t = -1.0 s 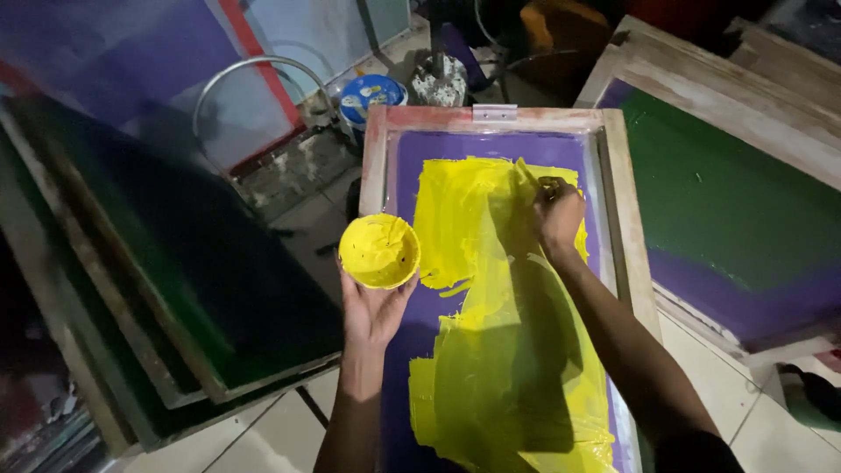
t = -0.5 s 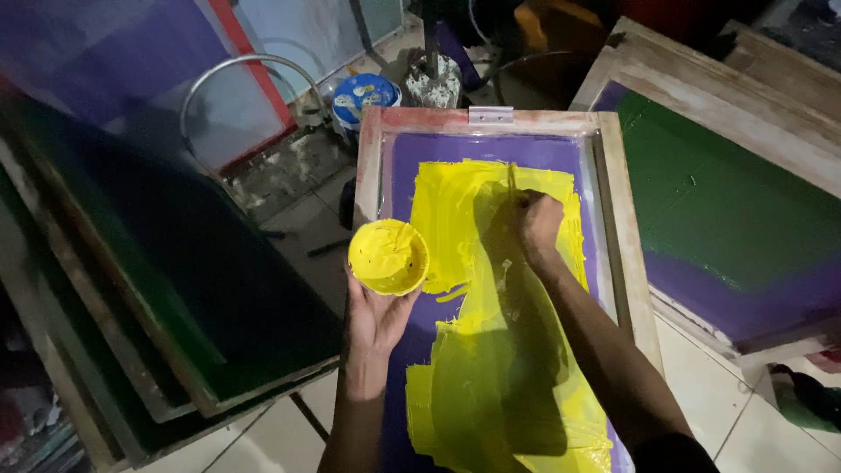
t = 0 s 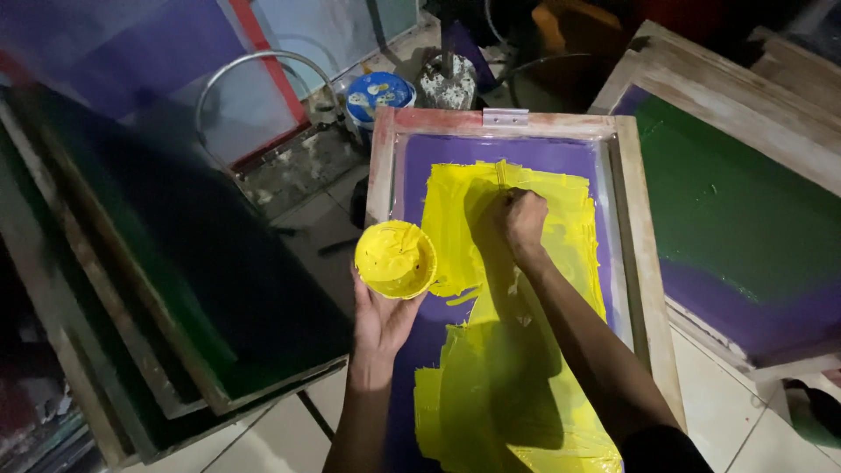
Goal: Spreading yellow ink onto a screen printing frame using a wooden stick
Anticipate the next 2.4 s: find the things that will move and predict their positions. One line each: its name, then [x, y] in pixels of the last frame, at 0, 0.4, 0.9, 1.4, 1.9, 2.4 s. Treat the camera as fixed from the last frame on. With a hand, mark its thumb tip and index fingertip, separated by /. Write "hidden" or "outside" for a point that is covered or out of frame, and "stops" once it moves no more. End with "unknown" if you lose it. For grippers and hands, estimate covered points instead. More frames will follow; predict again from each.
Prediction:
ink-covered wooden stick: [502, 181] [486, 179] [468, 178] [455, 180] [456, 194] [456, 233]
right hand: [511, 196]/[511, 201] [498, 197]/[495, 203] [476, 195]/[470, 202] [469, 197]/[463, 196] [471, 209]/[461, 201] [465, 241]/[465, 237]

